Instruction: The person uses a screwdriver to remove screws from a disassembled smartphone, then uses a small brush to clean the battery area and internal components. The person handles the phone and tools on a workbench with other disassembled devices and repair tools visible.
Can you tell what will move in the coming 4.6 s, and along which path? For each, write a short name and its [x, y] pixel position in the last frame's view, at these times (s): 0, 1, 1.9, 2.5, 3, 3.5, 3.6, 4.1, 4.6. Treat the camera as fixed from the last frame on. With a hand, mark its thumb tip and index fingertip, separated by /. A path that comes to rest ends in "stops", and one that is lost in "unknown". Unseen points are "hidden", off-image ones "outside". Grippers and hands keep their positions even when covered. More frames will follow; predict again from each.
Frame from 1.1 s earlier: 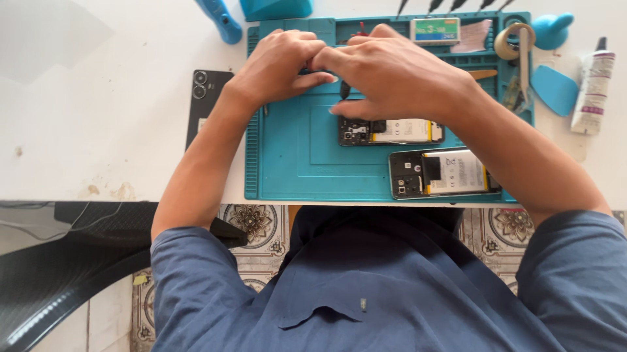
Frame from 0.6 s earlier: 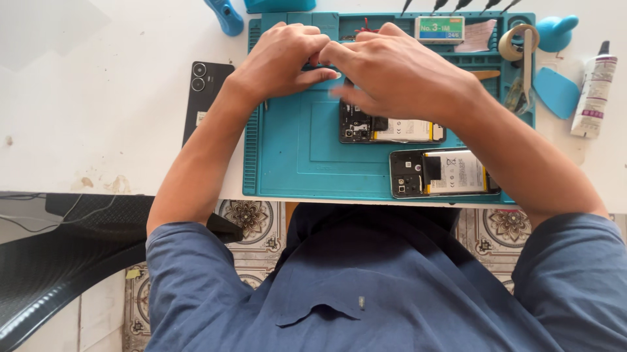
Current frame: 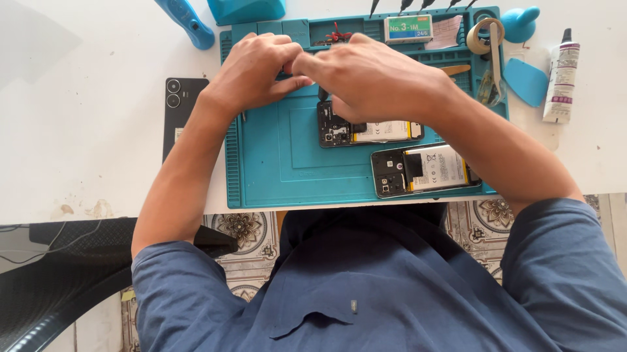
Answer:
small black precision screwdriver: [322, 93] [320, 96] [336, 45] [329, 96] [328, 89] hidden hidden hidden hidden
left hand: [306, 81]/[286, 70] [303, 77]/[293, 62] [328, 80]/[324, 69] [317, 74]/[324, 71] [320, 79]/[320, 78] [318, 80]/[320, 76] [318, 80]/[320, 76] [314, 78]/[319, 73] [311, 81]/[322, 72]
right hand: [336, 95]/[321, 75] [322, 93]/[325, 77] [339, 53]/[336, 44] [329, 105]/[333, 99] [328, 99]/[334, 88] [323, 95]/[334, 81] [321, 96]/[341, 84] [326, 101]/[324, 82] [326, 103]/[319, 85]

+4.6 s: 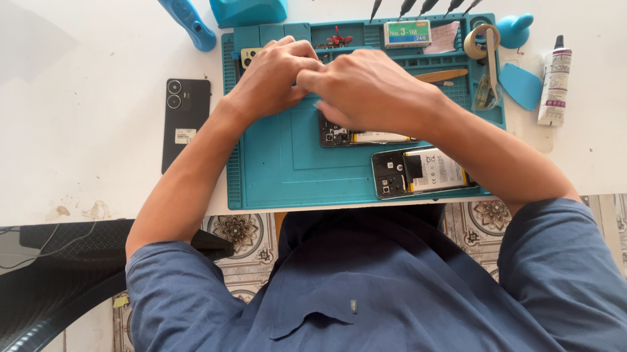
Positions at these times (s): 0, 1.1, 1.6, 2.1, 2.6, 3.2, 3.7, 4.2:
small black precision screwdriver: hidden hidden hidden hidden hidden [328, 90] [339, 55] [330, 96]
left hand: [310, 85]/[321, 77] [312, 81]/[321, 75] [312, 79]/[319, 72] [315, 78]/[320, 72] [316, 79]/[315, 70] [314, 81]/[315, 77] [326, 89]/[324, 78] [317, 78]/[321, 74]
right hand: [326, 106]/[318, 89] [322, 119]/[318, 83] [325, 114]/[315, 72] [328, 114]/[310, 69] [324, 110]/[319, 66] [330, 96]/[316, 69] [339, 63]/[340, 52] [325, 110]/[334, 99]

